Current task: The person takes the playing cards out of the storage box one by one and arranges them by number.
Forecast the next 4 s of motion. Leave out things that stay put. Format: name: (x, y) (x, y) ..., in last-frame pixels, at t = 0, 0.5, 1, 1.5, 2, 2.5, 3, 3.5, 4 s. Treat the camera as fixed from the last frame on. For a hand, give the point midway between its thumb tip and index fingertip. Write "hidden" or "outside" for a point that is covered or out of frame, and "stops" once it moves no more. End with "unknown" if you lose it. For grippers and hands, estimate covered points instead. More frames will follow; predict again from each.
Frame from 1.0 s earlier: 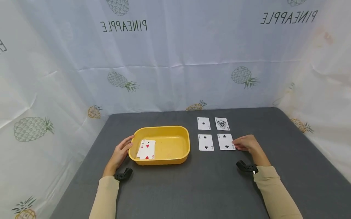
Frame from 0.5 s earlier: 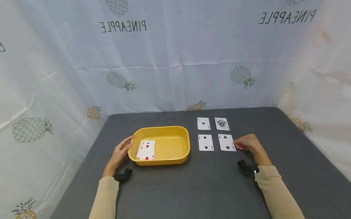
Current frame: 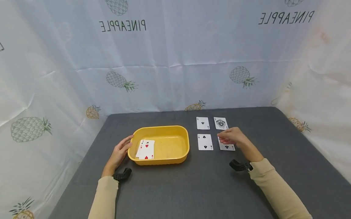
two of hearts playing card: (146, 150) (146, 150) (146, 150) (146, 150) (144, 150) (143, 149) (147, 147) (154, 143) (163, 139)
right hand: (219, 137) (190, 140) (166, 147) (154, 151) (149, 152) (147, 152) (151, 150) (159, 146) (169, 142)

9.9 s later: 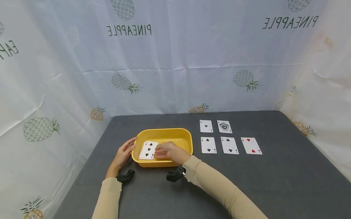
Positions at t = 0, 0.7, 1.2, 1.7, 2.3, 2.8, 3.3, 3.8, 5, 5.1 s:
three of spades playing card: (149, 150) (149, 149) (150, 149) (153, 145) (169, 142) (190, 147) (205, 156) (212, 168) stops
right hand: (155, 151) (152, 151) (154, 151) (157, 148) (175, 146) (196, 150) (211, 160) (218, 172) stops

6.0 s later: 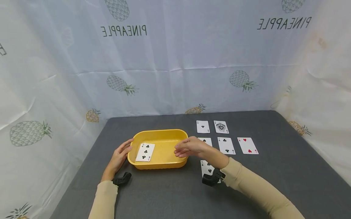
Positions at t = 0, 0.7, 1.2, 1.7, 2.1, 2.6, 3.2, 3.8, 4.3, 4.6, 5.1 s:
three of clubs playing card: (145, 152) (145, 152) (145, 152) (144, 151) (144, 150) (146, 150) (152, 147) (158, 146) (170, 144) (181, 142) (200, 146)
right hand: (175, 150) (155, 152) (151, 152) (149, 151) (146, 153) (149, 154) (156, 151) (164, 149) (176, 147) (187, 146) (207, 150)

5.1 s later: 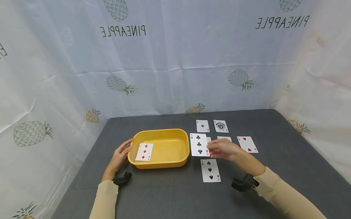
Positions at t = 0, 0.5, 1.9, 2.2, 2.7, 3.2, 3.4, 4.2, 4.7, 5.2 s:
three of clubs playing card: (200, 145) (215, 152) (233, 169) stops
right hand: (207, 149) (223, 156) (243, 174) (243, 175) (240, 169) (214, 157) (204, 155) (170, 148) (160, 151) (152, 152)

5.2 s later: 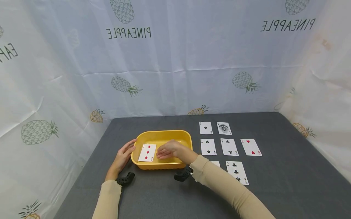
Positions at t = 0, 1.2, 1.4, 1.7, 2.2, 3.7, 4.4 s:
three of diamonds playing card: (148, 153) (148, 153) (147, 152) (147, 152) (147, 152) (149, 153) (158, 147)
right hand: (156, 153) (154, 152) (154, 152) (155, 151) (149, 154) (153, 155) (163, 149)

